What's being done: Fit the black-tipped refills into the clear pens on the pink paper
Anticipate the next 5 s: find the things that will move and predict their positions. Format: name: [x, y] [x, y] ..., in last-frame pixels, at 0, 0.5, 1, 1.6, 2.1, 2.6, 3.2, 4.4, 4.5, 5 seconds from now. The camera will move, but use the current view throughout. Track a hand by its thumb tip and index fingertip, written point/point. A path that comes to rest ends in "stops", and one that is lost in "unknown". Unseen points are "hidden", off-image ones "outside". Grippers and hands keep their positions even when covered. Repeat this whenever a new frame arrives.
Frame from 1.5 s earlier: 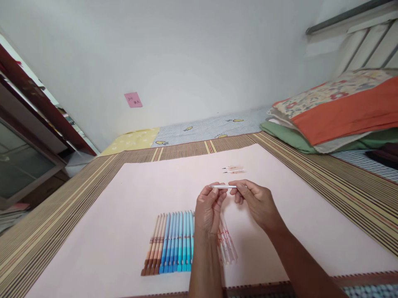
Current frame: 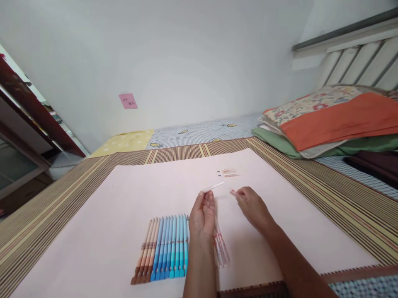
black-tipped pen refill: [214, 187] [217, 189] [219, 193] [219, 195] [220, 195] [220, 194] [217, 194] hidden hidden hidden
clear pen with pink print: [234, 193] [244, 187] [242, 191] [236, 194] [234, 196] [234, 194] [228, 195] [220, 195] [221, 195] [216, 197]
left hand: [203, 193]/[203, 192] [204, 193]/[204, 192] [206, 190]/[208, 194] [213, 193]/[212, 193] [212, 191]/[212, 193] [211, 191]/[211, 193] [214, 195]/[210, 189] [211, 192]/[208, 185] [211, 192]/[207, 185] [205, 190]/[205, 188]
right hand: [237, 194]/[237, 197] [240, 188]/[239, 186] [241, 192]/[237, 191] [237, 195]/[233, 196] [235, 196]/[233, 199] [235, 194]/[233, 197] [233, 194]/[232, 199] [229, 195]/[229, 201] [229, 196]/[230, 202] [227, 194]/[219, 196]

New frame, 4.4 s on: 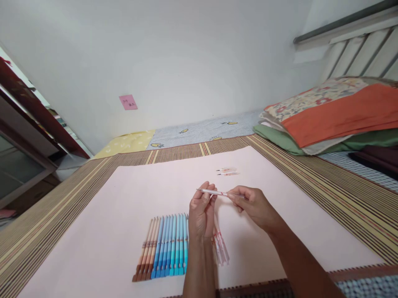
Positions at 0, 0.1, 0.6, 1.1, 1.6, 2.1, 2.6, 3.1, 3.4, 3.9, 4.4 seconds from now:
clear pen with pink print: [219, 194] [219, 194] [215, 196] [213, 196] [214, 200] [212, 202] [213, 199] [216, 201] [220, 202] [308, 194] [223, 224]
left hand: [209, 191]/[206, 185] [209, 191]/[206, 185] [203, 189]/[204, 187] [203, 190]/[203, 186] [205, 189]/[205, 185] [203, 189]/[202, 185] [205, 190]/[203, 185] [207, 190]/[205, 185] [214, 190]/[211, 186] [177, 232]/[178, 227] unknown
right hand: [227, 194]/[228, 200] [227, 195]/[229, 201] [225, 193]/[217, 195] [225, 205]/[218, 196] [227, 215]/[217, 203] [229, 219]/[219, 205] [226, 213]/[218, 204] [224, 207]/[223, 207] [222, 210]/[226, 213] [300, 205]/[303, 205] [231, 238]/[231, 239]

